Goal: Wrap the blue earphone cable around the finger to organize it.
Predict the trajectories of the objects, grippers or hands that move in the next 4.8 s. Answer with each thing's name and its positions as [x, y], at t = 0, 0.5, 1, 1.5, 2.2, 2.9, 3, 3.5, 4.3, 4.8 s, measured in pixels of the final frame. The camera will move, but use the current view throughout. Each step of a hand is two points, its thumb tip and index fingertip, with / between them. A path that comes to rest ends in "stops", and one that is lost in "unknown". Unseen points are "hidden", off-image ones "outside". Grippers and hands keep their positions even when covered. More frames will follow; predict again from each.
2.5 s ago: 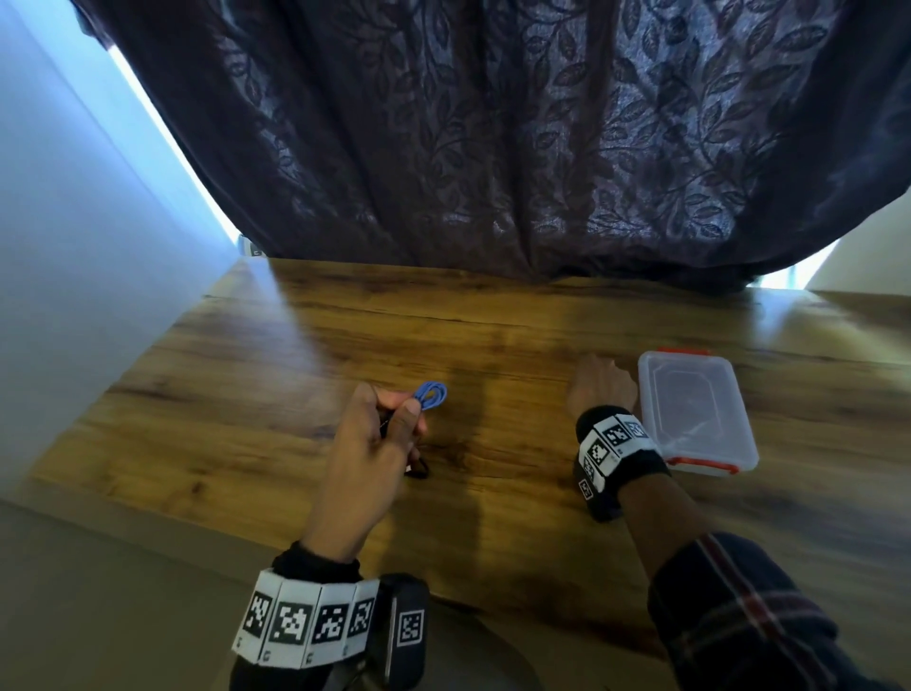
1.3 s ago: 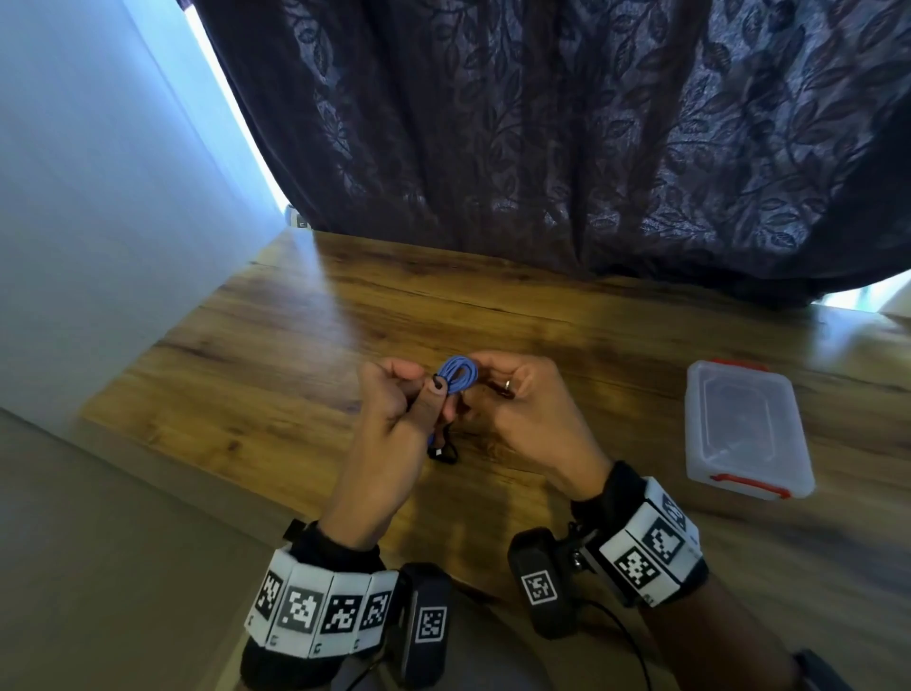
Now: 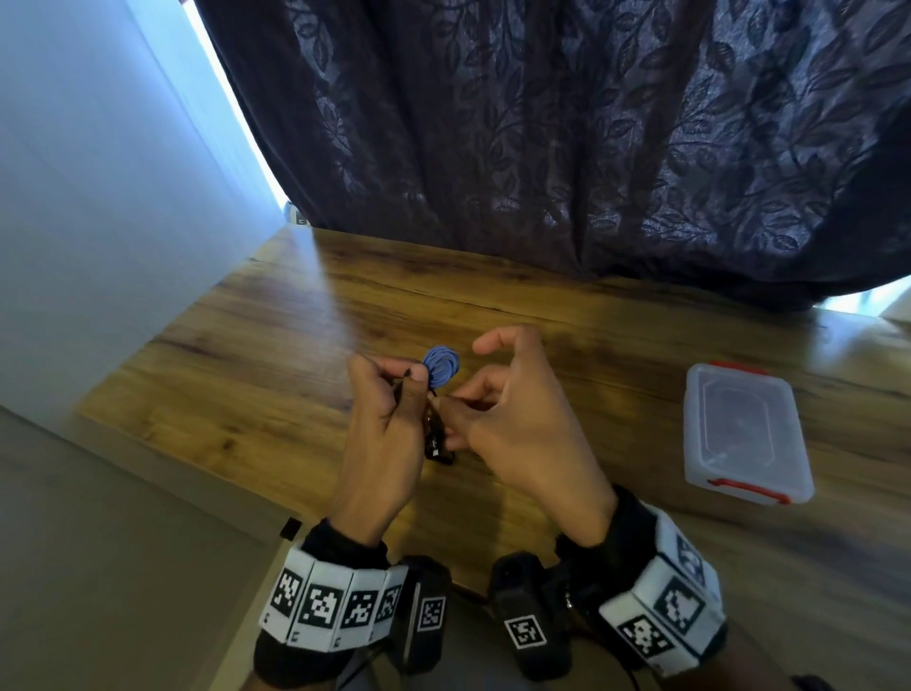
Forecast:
blue earphone cable: [440, 368] [442, 364] [444, 360] [445, 359] [442, 360] [442, 360] [443, 360] [443, 359] [442, 357] [415, 379]
thin black twist tie: [433, 395] [434, 362] [431, 360] [432, 358] [432, 355] [432, 357] [432, 356] [433, 355] [432, 353] [440, 354]
left hand: [416, 363]/[411, 372] [434, 372]/[430, 370] [432, 363]/[430, 369] [435, 362]/[433, 371] [434, 361]/[433, 374] [436, 361]/[434, 374] [436, 361]/[434, 374] [435, 360]/[432, 372] [433, 356]/[430, 370] [448, 362]/[441, 371]
right hand: [435, 401]/[471, 347] [442, 380]/[448, 358] [445, 391]/[437, 361] [448, 386]/[440, 359] [450, 383]/[441, 358] [448, 384]/[441, 359] [448, 385]/[440, 360] [450, 383]/[442, 358] [448, 381]/[440, 356] [451, 371]/[446, 346]

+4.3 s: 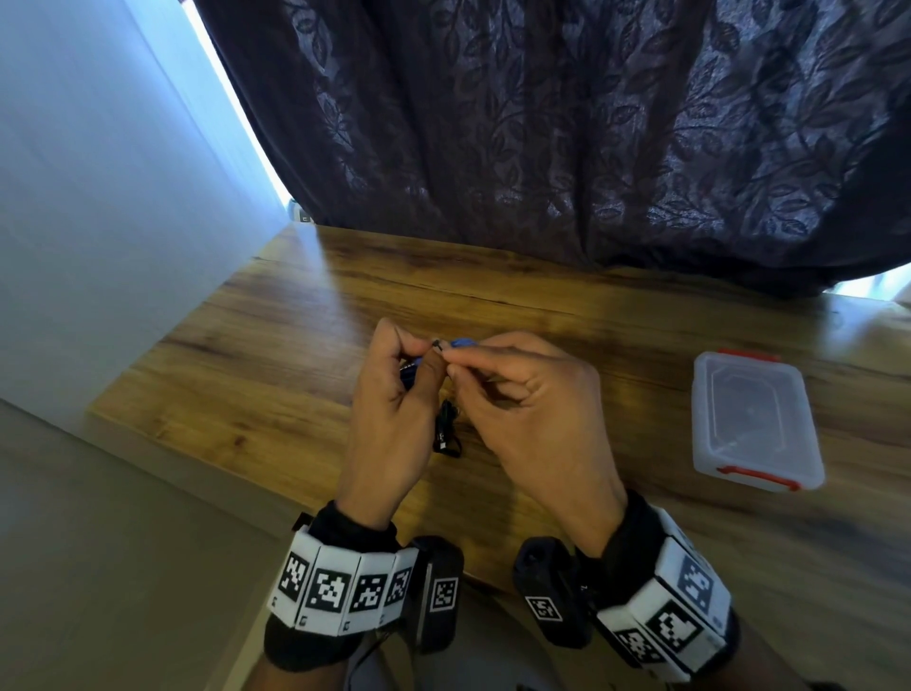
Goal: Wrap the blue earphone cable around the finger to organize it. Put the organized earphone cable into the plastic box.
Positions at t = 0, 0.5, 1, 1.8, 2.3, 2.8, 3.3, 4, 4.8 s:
blue earphone cable: [447, 349] [421, 371] [428, 377] [441, 390] [435, 376] [465, 397] [482, 408] [467, 416] [447, 426]
clear plastic box with red latches: [756, 426] [756, 426] [756, 426] [756, 426] [756, 426] [756, 426] [766, 424] [528, 455] [518, 449]
clear plastic lid: [757, 419] [757, 419] [757, 419] [757, 419] [757, 419] [757, 419] [768, 413] [528, 451] [515, 446]
thin black twist tie: [437, 345] [445, 346] [455, 358] [470, 377] [462, 362] [486, 378] hidden hidden hidden
left hand: [438, 348]/[435, 362] [453, 353]/[446, 363] [456, 369]/[449, 371] [471, 388]/[459, 396] [467, 368]/[454, 374] [479, 397]/[476, 397] [487, 424]/[466, 403] [461, 445]/[453, 441] [444, 456]/[455, 457]
right hand: [453, 372]/[445, 348] [457, 362]/[451, 338] [464, 375]/[456, 369] [493, 365]/[480, 349] [467, 370]/[465, 349] [484, 371]/[482, 367] [660, 418]/[724, 394] [557, 472]/[541, 403] [543, 509]/[515, 398]

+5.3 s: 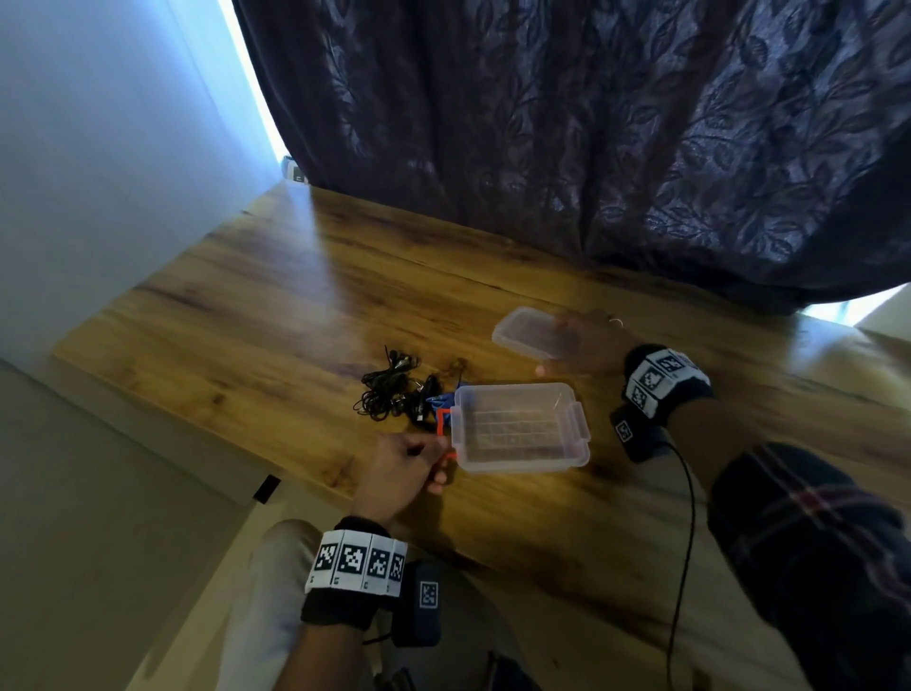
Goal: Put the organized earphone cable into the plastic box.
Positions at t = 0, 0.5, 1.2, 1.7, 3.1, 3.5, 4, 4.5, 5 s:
blue earphone cable: [441, 402] [441, 402] [425, 415] [454, 379] [525, 408] [523, 426] stops
black earphone bundle: [389, 389] [396, 380] [392, 373] [383, 359] [499, 406] [489, 415] [499, 426] [483, 439] [483, 439]
small coiled black cable: [423, 400] [423, 400] [404, 401] [433, 369] [541, 410] [543, 418] stops
left hand: [443, 439]/[453, 450] [391, 380]/[384, 362] [386, 390]/[383, 369] [386, 382]/[373, 368] [515, 429]/[492, 416] [508, 432]/[497, 427] [509, 449]/[509, 428] [446, 418]/[449, 393] [461, 450]/[453, 413]
right hand: [533, 375]/[552, 331] [467, 379]/[452, 378] [439, 398]/[427, 397] [473, 371]/[462, 366] [534, 423]/[543, 440] [544, 425]/[556, 449] [536, 437]/[503, 421] [583, 356]/[579, 339] [566, 392]/[572, 338]

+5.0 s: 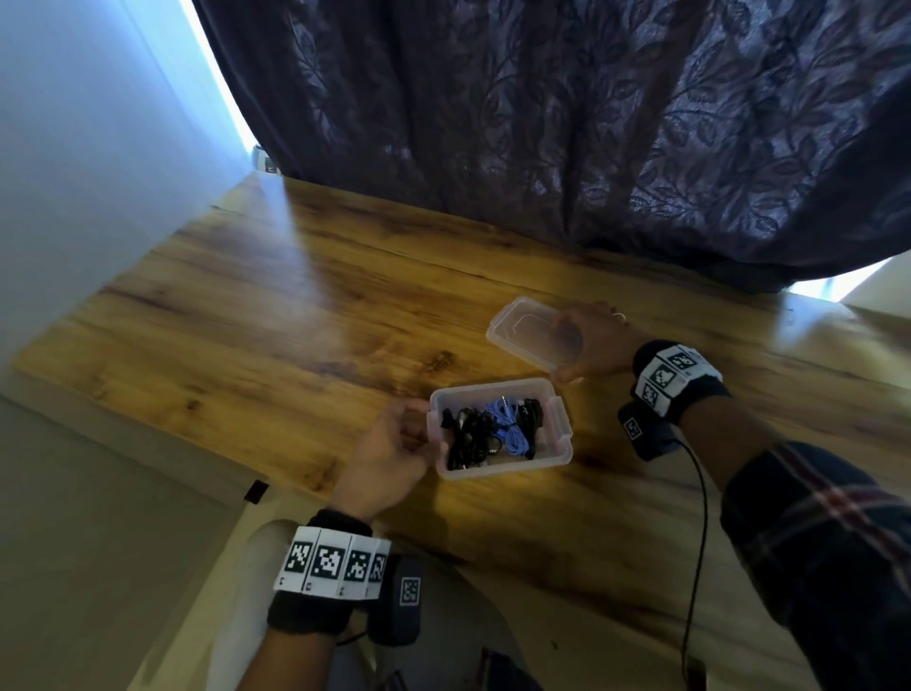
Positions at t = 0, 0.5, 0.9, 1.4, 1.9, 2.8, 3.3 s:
clear plastic box with red latches: [500, 427] [489, 441] [500, 435] [497, 435] [498, 435] [604, 378] [782, 377]
clear plastic lid: [537, 335] [469, 407] [500, 428] [497, 429] [497, 429] [605, 370] [789, 366]
left hand: [447, 448]/[437, 411] [401, 389]/[424, 420] [442, 428]/[433, 419] [442, 426]/[430, 421] [440, 422]/[442, 432] [475, 317]/[458, 342] [467, 272]/[465, 269]
right hand: [554, 383]/[558, 327] [503, 457]/[467, 404] [538, 483]/[498, 425] [550, 424]/[551, 423] [555, 421]/[555, 433] [578, 423]/[585, 395] [749, 427]/[759, 403]

